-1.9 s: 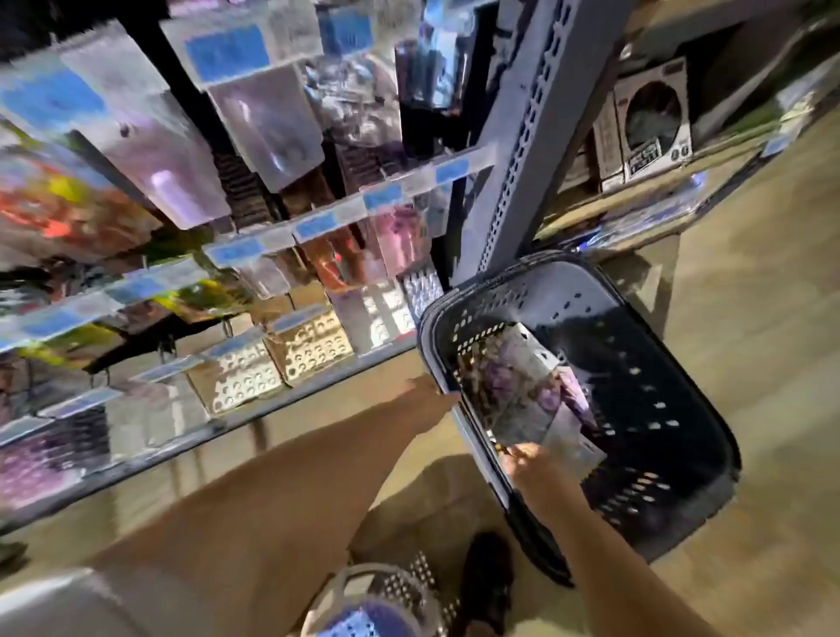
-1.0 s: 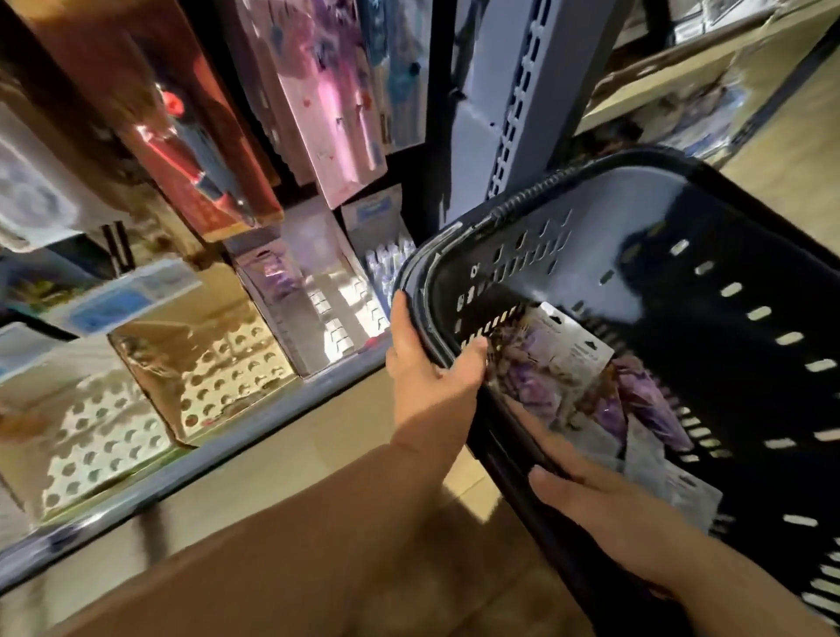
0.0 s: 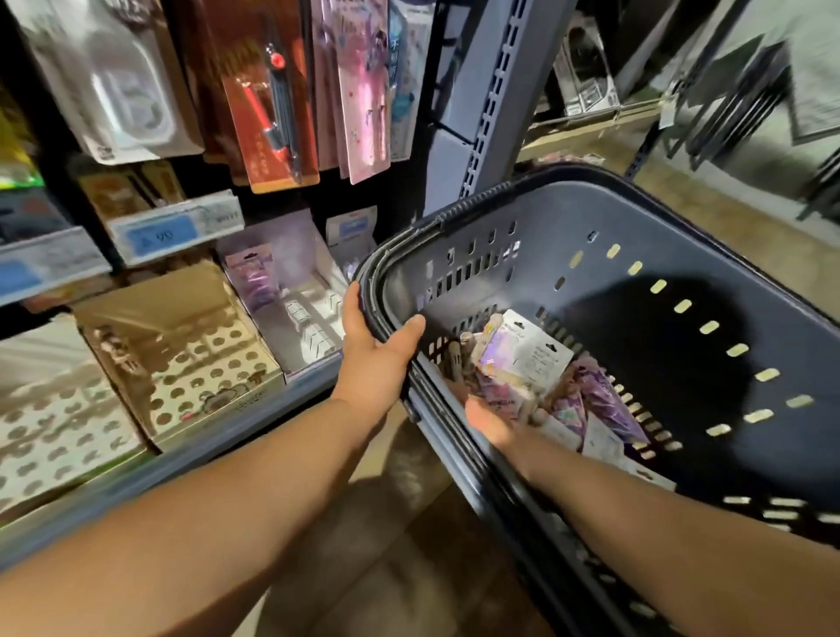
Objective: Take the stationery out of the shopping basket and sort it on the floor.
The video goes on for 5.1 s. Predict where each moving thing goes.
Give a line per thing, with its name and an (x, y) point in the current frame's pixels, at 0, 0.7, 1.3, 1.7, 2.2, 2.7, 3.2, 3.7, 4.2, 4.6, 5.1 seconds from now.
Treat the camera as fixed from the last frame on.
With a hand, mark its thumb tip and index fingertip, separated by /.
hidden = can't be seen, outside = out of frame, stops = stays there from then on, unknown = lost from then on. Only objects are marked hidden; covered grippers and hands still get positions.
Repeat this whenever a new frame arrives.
black shopping basket: hidden (579, 361) (558, 345) (536, 334) (535, 331) (536, 327) (536, 327) (539, 326) (537, 324) (538, 322) (566, 337)
bunch of multicolor pens: hidden (461, 373) (461, 372) (455, 355) (442, 372) (440, 373) (439, 374) (474, 367) (466, 372) (464, 377) (489, 359)
purple binder clip pack: (499, 349) (486, 366) (482, 367) (483, 341) (477, 356) (478, 363) (472, 371) hidden hidden hidden hidden

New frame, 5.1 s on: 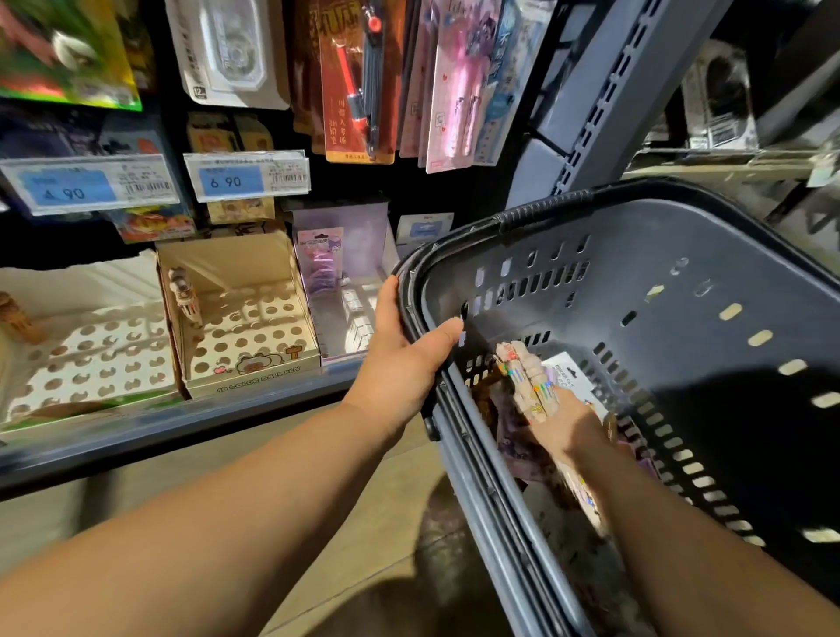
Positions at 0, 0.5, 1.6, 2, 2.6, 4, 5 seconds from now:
black shopping basket: (637, 401) (708, 423) (305, 427) stops
bunch of multicolor pens: (535, 397) (662, 325) (430, 217) (238, 409) (216, 451) (254, 450) (266, 475)
purple binder clip pack: hidden (611, 345) (340, 290) (167, 473) (144, 505) (136, 576) outside
purple binder clip pack: hidden (708, 452) (446, 412) (245, 547) (234, 558) (227, 547) (181, 599)
brown and cream pen pair: hidden (612, 279) (296, 121) (139, 359) (136, 414) (170, 513) (129, 563)
left hand: (453, 325)/(413, 274) (566, 275)/(499, 249) (335, 44)/(369, 113) (175, 348)/(171, 379) (146, 396)/(161, 397) (211, 478)/(207, 463) (179, 528)/(179, 530)
right hand: (525, 420)/(547, 384) (627, 353)/(633, 338) (351, 289)/(341, 204) (196, 469)/(193, 414) (167, 500)/(184, 441) (233, 433)/(255, 415) (258, 442)/(286, 438)

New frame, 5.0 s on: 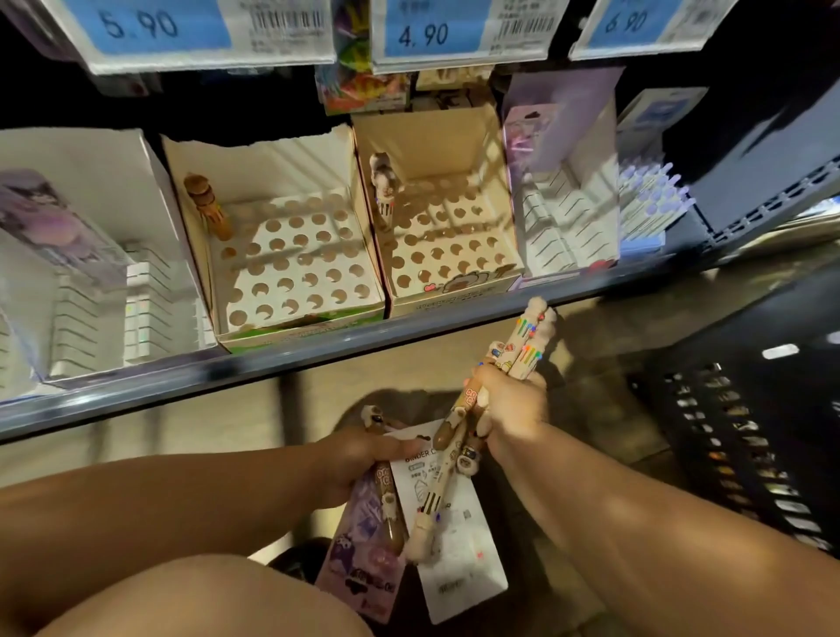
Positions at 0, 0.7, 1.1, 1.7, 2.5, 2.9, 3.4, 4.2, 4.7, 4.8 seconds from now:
bunch of multicolor pens: (483, 405) (482, 385) (443, 423) (451, 448) (474, 444) (473, 449) (474, 454) (495, 462) stops
purple binder clip pack: (365, 549) (380, 520) (379, 521) (349, 550) (326, 523) (323, 527) (325, 527) (373, 512) (390, 487) (391, 488)
purple binder clip pack: (449, 525) (454, 497) (446, 494) (426, 524) (398, 497) (398, 500) (398, 498) (409, 424) (404, 398) (403, 401)
brown and cream pen pair: (386, 483) (392, 462) (392, 464) (381, 482) (354, 471) (354, 474) (353, 476) (377, 446) (379, 430) (377, 431)
left hand: (421, 454)/(428, 459) (426, 432)/(426, 426) (412, 426)/(411, 420) (417, 454)/(405, 450) (384, 447)/(379, 440) (383, 447)/(378, 442) (381, 447)/(379, 442) (396, 415)/(394, 421) (383, 403)/(379, 402) (378, 404)/(381, 402)
right hand: (476, 370)/(496, 367) (461, 386)/(466, 362) (418, 435)/(449, 403) (418, 476)/(446, 432) (451, 476)/(490, 448) (449, 479)/(492, 437) (464, 474)/(477, 472) (370, 498)/(395, 462) (393, 458)/(411, 451) (396, 462)/(411, 451)

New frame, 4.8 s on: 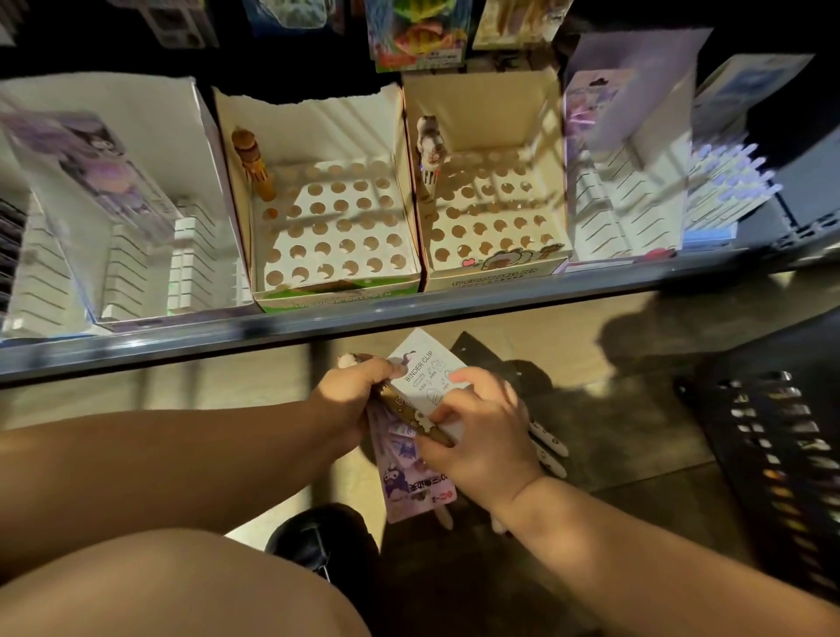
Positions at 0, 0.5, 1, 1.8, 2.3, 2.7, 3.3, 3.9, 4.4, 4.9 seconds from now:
purple binder clip pack: (411, 462) (414, 465) (406, 465) (394, 448) (468, 453) (494, 451) (607, 429) (565, 461) (544, 456) (551, 459)
purple binder clip pack: (430, 377) (430, 373) (432, 398) (455, 412) (472, 376) (489, 385) (584, 395) (544, 431) (527, 431) (534, 430)
brown and cream pen pair: (402, 405) (401, 395) (400, 396) (385, 399) (438, 388) (450, 408) (415, 470) (437, 462) stops
left hand: (405, 377)/(409, 376) (413, 367)/(424, 377) (402, 384)/(420, 388) (387, 381)/(394, 389) (446, 370)/(456, 378) (462, 374)/(471, 384) (422, 458)/(413, 453) (439, 447)/(429, 435) (426, 445)/(422, 438) (448, 442)/(433, 441)
right hand: (419, 436)/(434, 427) (423, 421)/(425, 412) (419, 433)/(431, 414) (469, 401)/(462, 380) (471, 387)/(468, 385) (484, 393)/(489, 383) (582, 380)/(595, 367) (550, 422)/(560, 400) (531, 418)/(549, 410) (574, 396)/(583, 392)

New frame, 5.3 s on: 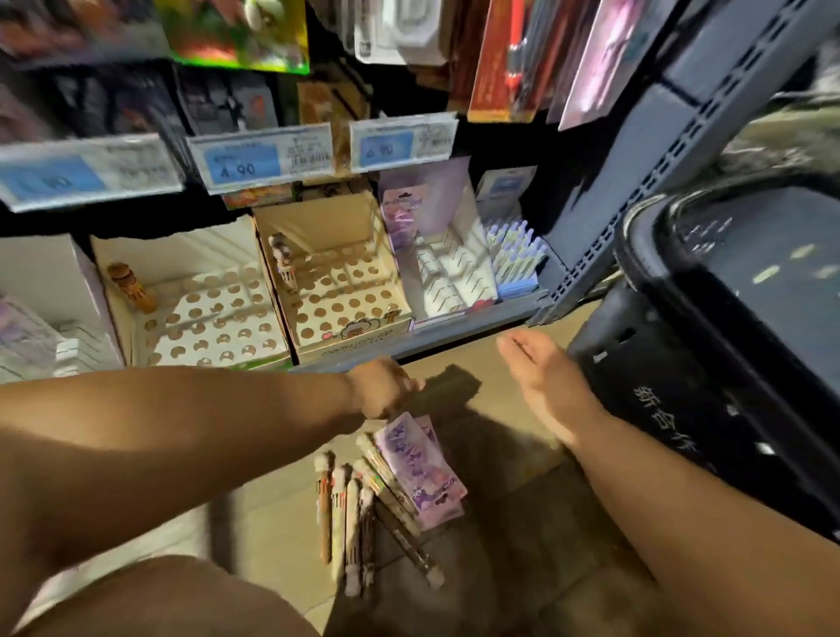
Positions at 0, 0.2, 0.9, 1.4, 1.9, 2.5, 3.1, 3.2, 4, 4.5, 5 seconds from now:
black shopping basket: (722, 355) (722, 355) outside outside (832, 437) (801, 431) (801, 436) (803, 437) (794, 434) (791, 433) (795, 427)
white-backed clip pack bunched with pens: hidden hidden hidden hidden (639, 513) (653, 510) (691, 489) (678, 512) (648, 562) (636, 556) (625, 506)
left hand: (417, 384)/(407, 396) (535, 312)/(518, 327) (681, 238)/(573, 251) (563, 271)/(513, 268) (525, 262)/(492, 276) (509, 265)/(481, 268) (510, 271)/(486, 273) (510, 268)/(485, 273) (504, 271)/(478, 274) (505, 272)/(478, 274) (513, 278)/(477, 242)
right hand: (496, 337)/(495, 347) (653, 220)/(643, 218) (684, 298)/(672, 314) (579, 357)/(555, 368) (642, 429)/(649, 440) (622, 502)/(647, 490) (660, 451)/(660, 437) (639, 481)/(637, 465) (626, 563)/(602, 526) (616, 559)/(592, 539) (601, 505)/(580, 485)

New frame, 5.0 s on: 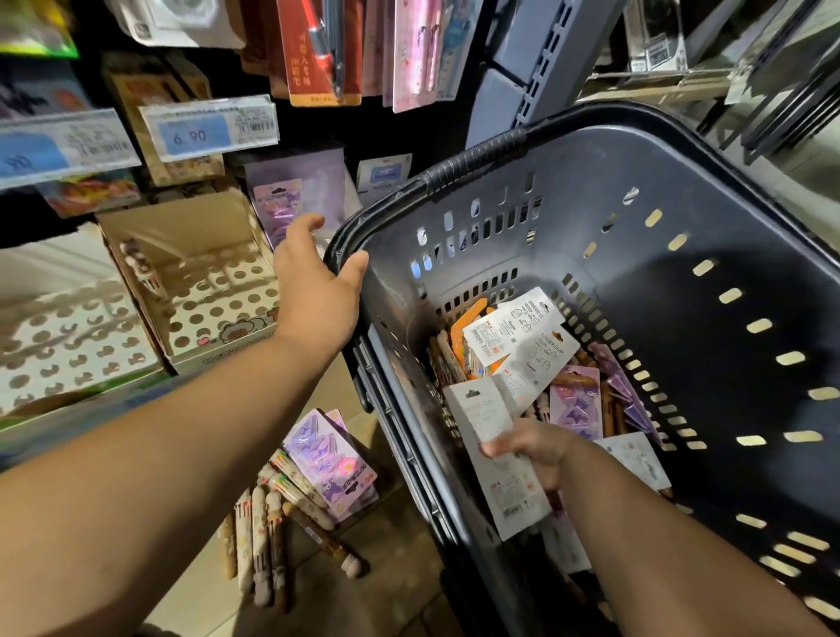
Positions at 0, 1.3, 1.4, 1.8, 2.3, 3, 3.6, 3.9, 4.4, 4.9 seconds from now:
black shopping basket: (597, 355) (520, 303) (523, 300) (520, 299) (523, 297) (555, 299) (664, 277) (719, 268) stops
white-backed clip pack bunched with pens: (496, 456) (458, 378) (456, 380) (455, 382) (455, 374) (460, 347) (551, 272) (593, 232) (612, 134) (190, 302)
left hand: (359, 254)/(322, 223) (368, 241)/(358, 226) (367, 242)/(360, 227) (367, 241)/(362, 225) (371, 237)/(365, 222) (392, 216)/(385, 211) (482, 187)/(477, 170) (569, 166)/(513, 167) (610, 7)/(502, 81) (175, 207)/(267, 255)
right hand: (479, 460)/(467, 446) (433, 377)/(439, 374) (437, 378)/(439, 375) (428, 387)/(438, 383) (434, 365)/(434, 367) (447, 346)/(434, 341) (527, 275)/(510, 274) (553, 194)/(526, 220) (581, 91)/(535, 82) (192, 249)/(168, 274)

